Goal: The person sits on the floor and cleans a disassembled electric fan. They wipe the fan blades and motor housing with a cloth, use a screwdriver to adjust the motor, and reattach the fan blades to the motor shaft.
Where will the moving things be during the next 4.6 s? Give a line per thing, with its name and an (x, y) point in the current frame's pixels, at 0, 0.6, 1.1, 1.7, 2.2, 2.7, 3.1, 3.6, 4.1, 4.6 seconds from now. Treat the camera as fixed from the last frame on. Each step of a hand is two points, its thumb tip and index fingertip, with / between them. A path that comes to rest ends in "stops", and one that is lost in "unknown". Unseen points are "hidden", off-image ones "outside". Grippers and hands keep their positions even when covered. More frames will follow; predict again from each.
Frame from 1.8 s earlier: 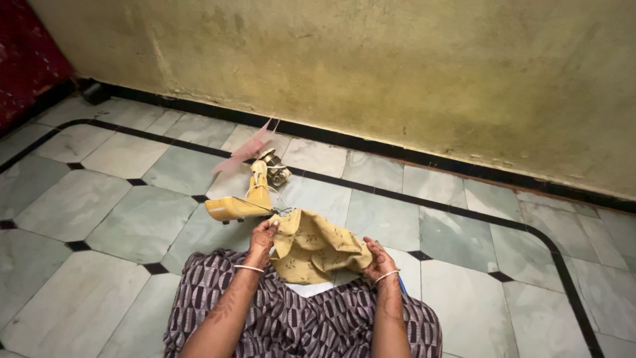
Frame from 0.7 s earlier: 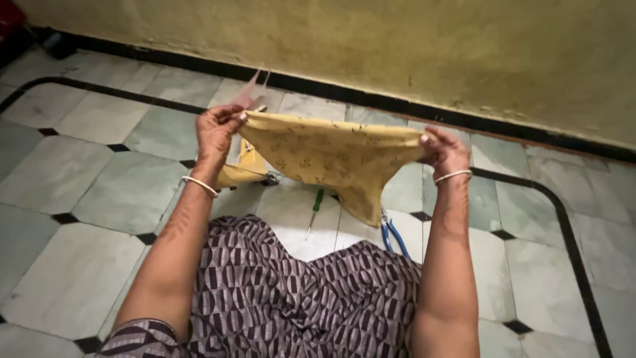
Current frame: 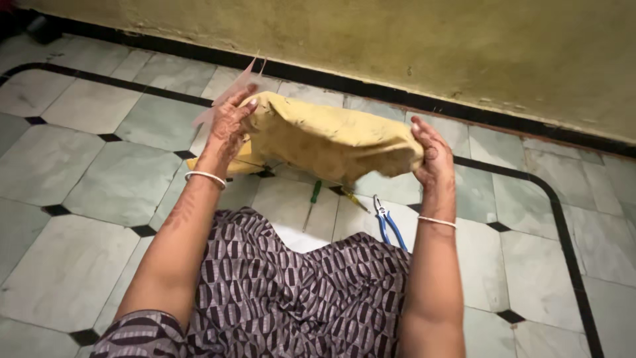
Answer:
yellow patterned cloth: (333, 139) (338, 144) (333, 164) (330, 162) (324, 137) (327, 150) (328, 172) (312, 188) (320, 189) (325, 164)
left hand: (256, 101)/(254, 84) (240, 115)/(238, 96) (210, 134)/(213, 132) (315, 125)/(322, 121) (283, 117)/(294, 101) (275, 125)/(279, 111) (293, 171)/(287, 153) (286, 175)/(290, 153) (285, 190)/(286, 176) (312, 162)/(303, 154)
right hand: (422, 125)/(417, 113) (434, 151)/(443, 135) (448, 162)/(456, 157) (332, 145)/(331, 122) (387, 124)/(382, 113) (389, 134)/(383, 116) (379, 122)/(355, 130) (336, 199)/(350, 169) (356, 191)/(357, 183) (343, 162)/(349, 155)

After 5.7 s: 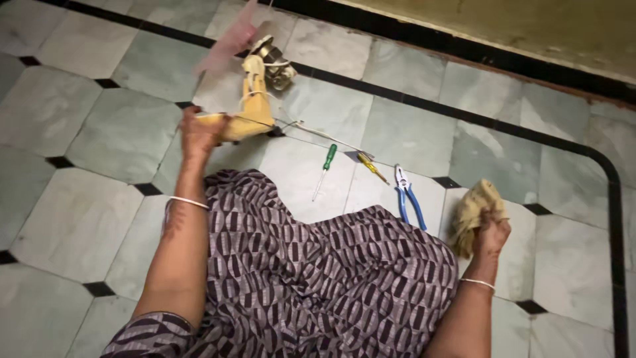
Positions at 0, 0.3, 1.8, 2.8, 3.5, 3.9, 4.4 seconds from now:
yellow patterned cloth: (477, 214) (440, 161) (380, 149) (349, 154) (387, 145) (446, 159) (335, 170)
yellow electric fan with pink blades: (254, 80) (261, 81) (285, 127) (258, 125) (258, 135) (279, 133) (278, 133)
left hand: (229, 117)/(202, 111) (295, 148)/(278, 128) (297, 124)/(293, 132) (267, 124)/(258, 120) (268, 127)/(270, 129) (292, 131)/(288, 135) (294, 144)/(290, 135)
right hand: (486, 206)/(489, 200) (455, 157)/(456, 153) (375, 171)/(380, 153) (342, 168)/(354, 164) (380, 151)/(390, 144) (447, 155)/(463, 152) (307, 194)/(301, 170)

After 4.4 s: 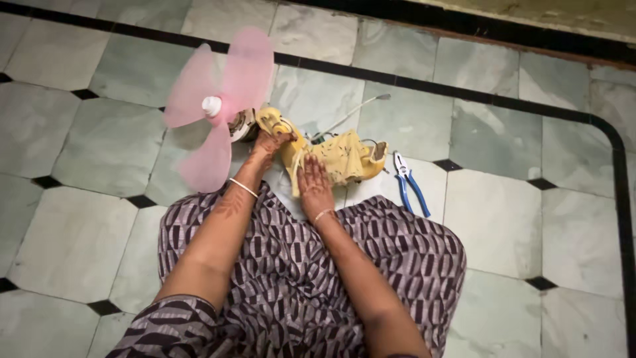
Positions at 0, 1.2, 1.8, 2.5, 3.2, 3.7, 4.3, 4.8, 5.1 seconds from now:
yellow patterned cloth: (336, 159) (486, 162) (486, 193) stops
yellow electric fan with pink blades: (276, 127) (279, 125) (281, 124) (281, 124) (277, 121) (301, 121) (298, 125) stops
green-handled screwdriver: (339, 168) (339, 168) (339, 168) (339, 168) (339, 168) (339, 168) (376, 168) (381, 169) (422, 162)
left hand: (293, 137)/(288, 128) (313, 144)/(312, 143) (316, 180)/(322, 171) (312, 187)/(306, 180) (297, 145)/(295, 138) (322, 129)/(308, 120) (319, 137)/(315, 144) (316, 144)/(315, 151) (314, 151)/(311, 152)
right hand: (310, 185)/(302, 162) (493, 179)/(495, 161) (355, 154)/(372, 120) (428, 211)/(435, 215) (412, 187)/(418, 181) (390, 164)/(390, 159) (375, 188)/(376, 184) (379, 189)/(383, 185) (422, 180)/(431, 185)

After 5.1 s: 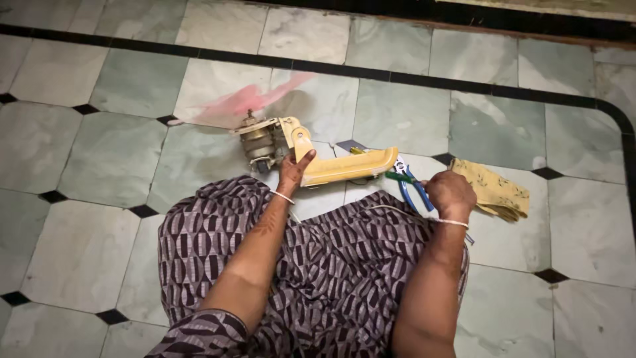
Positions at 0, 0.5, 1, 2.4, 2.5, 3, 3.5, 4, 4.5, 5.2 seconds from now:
yellow electric fan with pink blades: (294, 133) (293, 145) (288, 145) (289, 135) (292, 136) (292, 131) (297, 131) (293, 142) (290, 140) (293, 132)
green-handled screwdriver: (409, 180) (438, 144) (378, 162) (309, 197) (313, 195) (347, 165) (364, 179) (312, 179) (309, 178) (320, 167)
left hand: (312, 154)/(309, 155) (324, 168)/(302, 164) (322, 185)/(307, 165) (235, 130)/(235, 130) (238, 134)/(237, 132) (252, 138)/(245, 133) (257, 132)/(247, 128) (269, 130)/(253, 139) (274, 128)/(260, 138) (275, 180)/(245, 118)
right hand: (421, 182)/(431, 187) (395, 144)/(390, 145) (361, 157)/(364, 152) (313, 190)/(300, 181) (315, 184)/(305, 178) (343, 163)/(336, 152) (352, 165)/(352, 161) (301, 194)/(319, 148) (304, 184)/(315, 149) (314, 176)/(324, 134)

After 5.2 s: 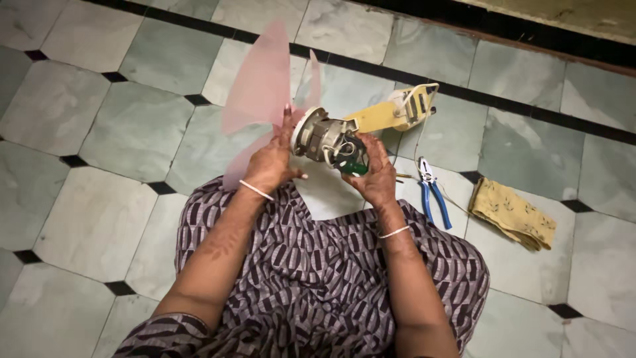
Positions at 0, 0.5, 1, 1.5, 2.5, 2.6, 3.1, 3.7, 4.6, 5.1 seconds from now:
green-handled screwdriver: (353, 167) (357, 167) (433, 171) (389, 156) (374, 152) (374, 152) (370, 152) (371, 143) stops
left hand: (303, 175)/(282, 109) (323, 157)/(336, 112) (320, 153)/(326, 114) (321, 151)/(307, 85) (322, 151)/(300, 87) (322, 152)/(301, 88) (321, 148)/(301, 85) (322, 148)/(300, 86) (317, 151)/(303, 92) (306, 159)/(301, 97)
right hand: (342, 175)/(359, 134) (348, 173)/(364, 138) (424, 158)/(419, 157) (394, 161)/(400, 155) (382, 158)/(385, 152) (382, 158)/(385, 152) (383, 153)/(386, 143) (374, 143)/(373, 145) (364, 147)/(365, 145) (366, 144)/(370, 145)

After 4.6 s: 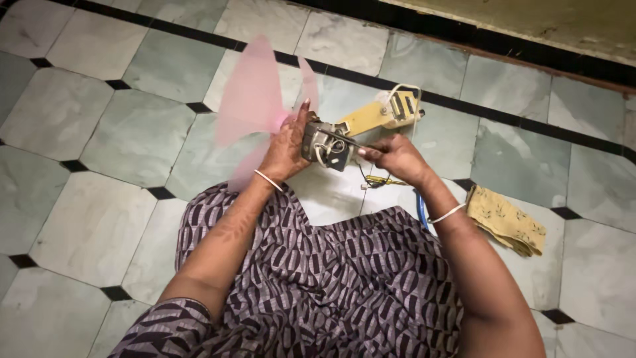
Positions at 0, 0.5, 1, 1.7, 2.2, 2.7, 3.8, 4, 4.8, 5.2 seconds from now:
yellow electric fan with pink blades: (332, 129) (332, 131) (331, 133) (335, 134) (334, 128) (335, 127) (334, 130) (334, 130) (350, 131) (359, 126)
green-handled screwdriver: (364, 148) (366, 148) (363, 154) (369, 170) (346, 192) (345, 191) (346, 190) (346, 186) (459, 190) (432, 198)
left hand: (317, 156)/(303, 98) (306, 164)/(302, 103) (310, 159)/(308, 105) (311, 161)/(313, 107) (310, 156)/(302, 92) (318, 152)/(301, 89) (308, 151)/(319, 121) (304, 155)/(317, 122) (324, 156)/(340, 143) (361, 202)/(360, 161)
right hand: (363, 152)/(364, 151) (365, 149)/(369, 150) (360, 155)/(362, 164) (369, 175)/(369, 166) (339, 197)/(348, 188) (337, 197)/(346, 188) (350, 192)/(342, 194) (342, 194)/(347, 188) (452, 196)/(459, 197) (427, 197)/(435, 199)

